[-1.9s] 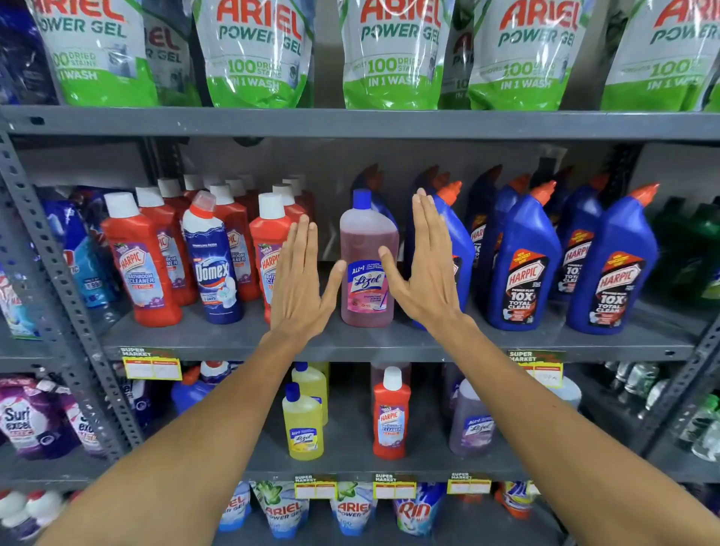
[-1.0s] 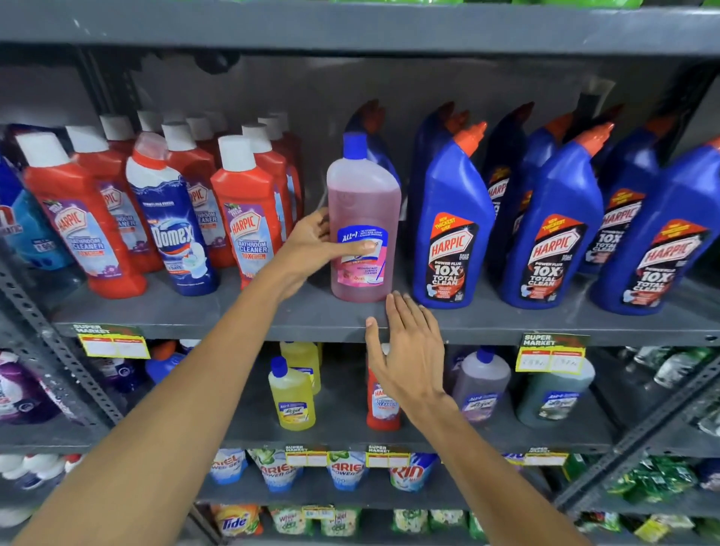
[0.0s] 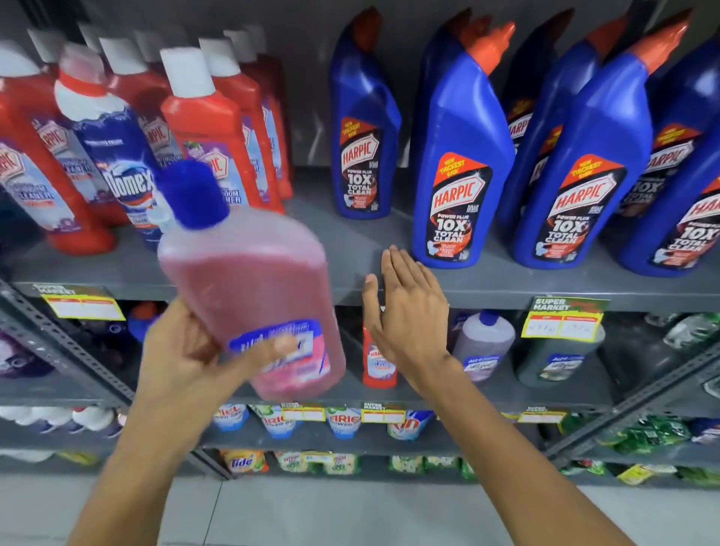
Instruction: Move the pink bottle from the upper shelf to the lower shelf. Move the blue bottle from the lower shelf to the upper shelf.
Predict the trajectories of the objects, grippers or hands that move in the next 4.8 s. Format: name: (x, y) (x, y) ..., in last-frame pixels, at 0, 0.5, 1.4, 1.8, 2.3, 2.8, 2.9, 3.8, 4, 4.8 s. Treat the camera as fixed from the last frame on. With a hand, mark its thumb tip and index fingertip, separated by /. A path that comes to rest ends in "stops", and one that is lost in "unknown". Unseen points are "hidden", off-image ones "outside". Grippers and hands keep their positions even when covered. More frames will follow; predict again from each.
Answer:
pink Lizol bottle with blue cap: (257, 290) (323, 378) (337, 354) stops
blue Harpic bottle with orange cap: (143, 321) (143, 321) (143, 321) (143, 321) (143, 321) (143, 321) (143, 321) (152, 338) (153, 338) (132, 318)
left hand: (292, 375)/(264, 313) (340, 400)/(309, 367) (352, 372)/(320, 347) (351, 365)/(321, 339) (355, 385)/(323, 368) (236, 434)/(232, 429) (207, 425)/(201, 420) (181, 375)/(176, 350) (181, 374)/(177, 351) (205, 385)/(202, 342)
right hand: (377, 276)/(396, 254) (376, 274)/(390, 250) (380, 273)/(390, 251) (379, 274)/(389, 252) (378, 275)/(389, 253) (313, 323)/(314, 291) (261, 366)/(259, 336) (230, 390)/(243, 367) (229, 390)/(242, 368) (357, 334)/(361, 292)

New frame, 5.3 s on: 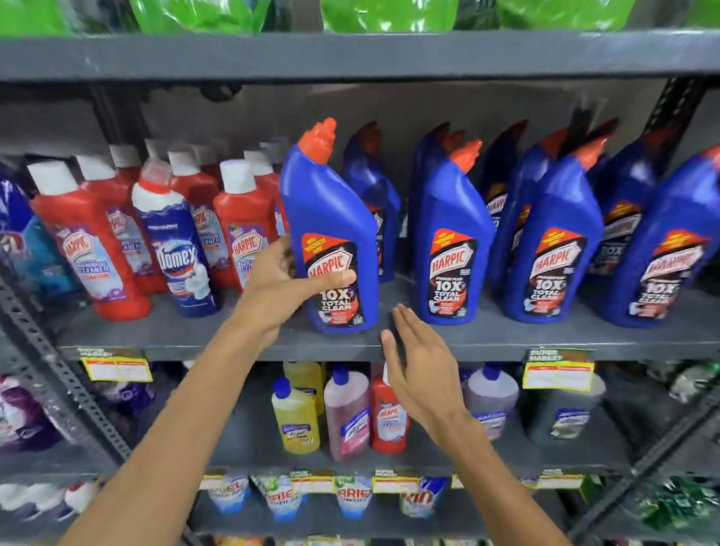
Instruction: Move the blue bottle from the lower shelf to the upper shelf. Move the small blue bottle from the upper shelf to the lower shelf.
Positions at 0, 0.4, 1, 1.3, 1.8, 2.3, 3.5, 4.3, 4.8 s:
blue Harpic bottle with orange cap: (331, 239) (348, 238) (356, 242) (359, 240) (358, 241) (354, 281) stops
small dark blue Domex bottle: (177, 244) (177, 244) (177, 244) (177, 244) (177, 244) (177, 244) (89, 428) (183, 412) (186, 410)
left hand: (348, 283)/(329, 245) (363, 271)/(342, 237) (363, 274)/(348, 242) (365, 275)/(350, 243) (365, 280)/(343, 249) (169, 284)/(150, 277) (112, 474)/(112, 433) (190, 436)/(185, 408) (192, 436)/(188, 406)
right hand: (388, 334)/(398, 310) (389, 338)/(398, 319) (388, 337)/(399, 319) (387, 337)/(399, 318) (386, 337)/(398, 317) (233, 350)/(246, 318) (203, 333)/(223, 312) stops

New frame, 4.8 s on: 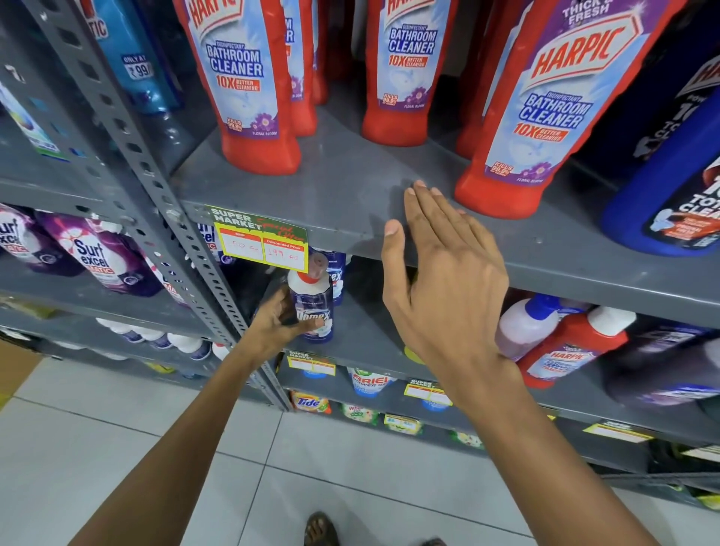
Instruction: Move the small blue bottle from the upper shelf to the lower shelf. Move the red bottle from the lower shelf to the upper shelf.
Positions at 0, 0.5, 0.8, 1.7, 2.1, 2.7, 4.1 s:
red Harpic bottle with white cap: (571, 350) (571, 350) (571, 350) (571, 350) (567, 352) (562, 379) (380, 53)
left hand: (317, 329)/(307, 291) (318, 370)/(299, 364) (434, 443)/(427, 436) (593, 363)/(567, 318) (584, 371)/(551, 328) (595, 419)/(557, 343) (394, 48)/outside
right hand: (407, 222)/(425, 191) (447, 273)/(460, 228) (578, 420)/(587, 383) (561, 399)/(572, 373) (560, 397)/(568, 372) (574, 397)/(571, 363) (434, 236)/(445, 210)

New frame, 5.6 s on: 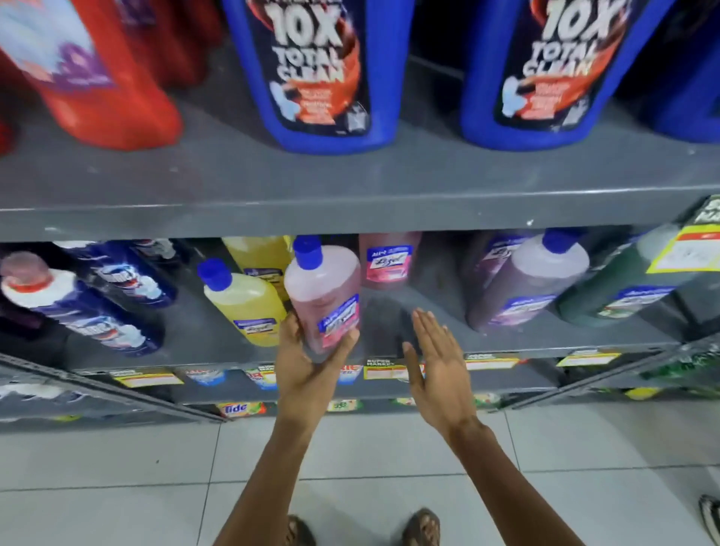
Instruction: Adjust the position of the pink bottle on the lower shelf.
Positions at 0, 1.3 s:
pink Lizol bottle with blue cap: (325, 295) (384, 288)
left hand: (352, 335)/(319, 315) (387, 323)/(367, 280)

